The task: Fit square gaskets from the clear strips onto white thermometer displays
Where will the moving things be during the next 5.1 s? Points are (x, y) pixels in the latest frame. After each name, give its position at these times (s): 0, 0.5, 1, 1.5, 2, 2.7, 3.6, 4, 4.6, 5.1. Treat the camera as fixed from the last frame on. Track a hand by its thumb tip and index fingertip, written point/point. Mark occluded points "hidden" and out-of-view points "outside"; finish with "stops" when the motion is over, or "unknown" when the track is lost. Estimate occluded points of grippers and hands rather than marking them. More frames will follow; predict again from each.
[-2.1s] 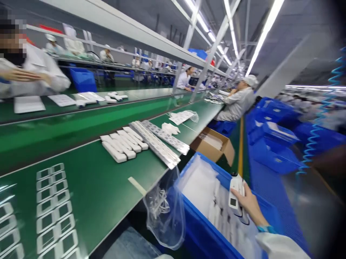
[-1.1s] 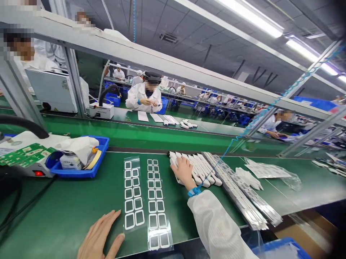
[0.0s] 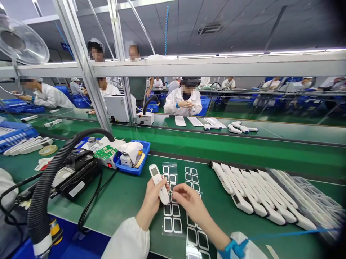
white thermometer: (159, 184) (158, 166) (158, 165) (157, 163) outside outside outside outside outside outside
white square gasket: hidden (167, 169) (166, 167) (172, 174) outside outside outside outside outside outside
left hand: (169, 175)/(164, 176) (164, 159)/(162, 160) (164, 161)/(162, 161) (162, 161)/(161, 162) outside outside outside outside outside outside
right hand: (173, 190)/(174, 191) (173, 165)/(171, 168) (171, 165)/(169, 169) (176, 173)/(175, 178) (92, 247)/(98, 256) outside outside outside outside (172, 257)/outside

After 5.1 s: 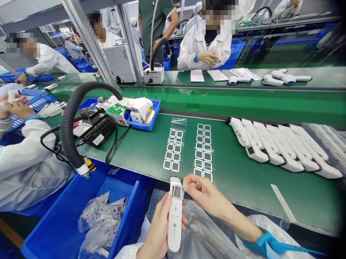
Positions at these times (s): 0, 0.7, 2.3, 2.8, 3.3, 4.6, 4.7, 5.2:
white thermometer: (175, 214) (174, 211) (166, 205) (136, 200) (113, 196) (186, 201) stops
white square gasket: (178, 192) (176, 189) (167, 191) (135, 191) (110, 190) (187, 181) (188, 182) (189, 184)
left hand: (171, 191)/(182, 199) (172, 189)/(181, 199) (161, 184)/(174, 198) unknown
right hand: (181, 183)/(187, 191) (187, 196)/(177, 188) (185, 187)/(178, 176) (200, 175)/(195, 178) (201, 177)/(196, 179) (201, 182)/(196, 182) stops

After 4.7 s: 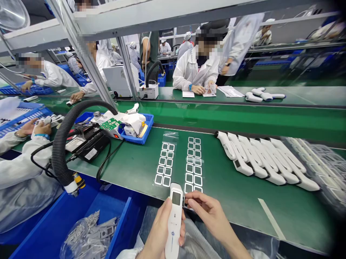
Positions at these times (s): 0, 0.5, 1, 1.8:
white thermometer: (174, 220) (176, 221) (164, 206) outside
white square gasket: (176, 198) (177, 200) (160, 191) hidden
left hand: (173, 195)/(184, 215) (173, 196)/(186, 217) (162, 200)/(163, 191) outside/(170, 253)
right hand: (188, 198)/(184, 198) (189, 199)/(184, 199) (171, 223)/(169, 207) outside

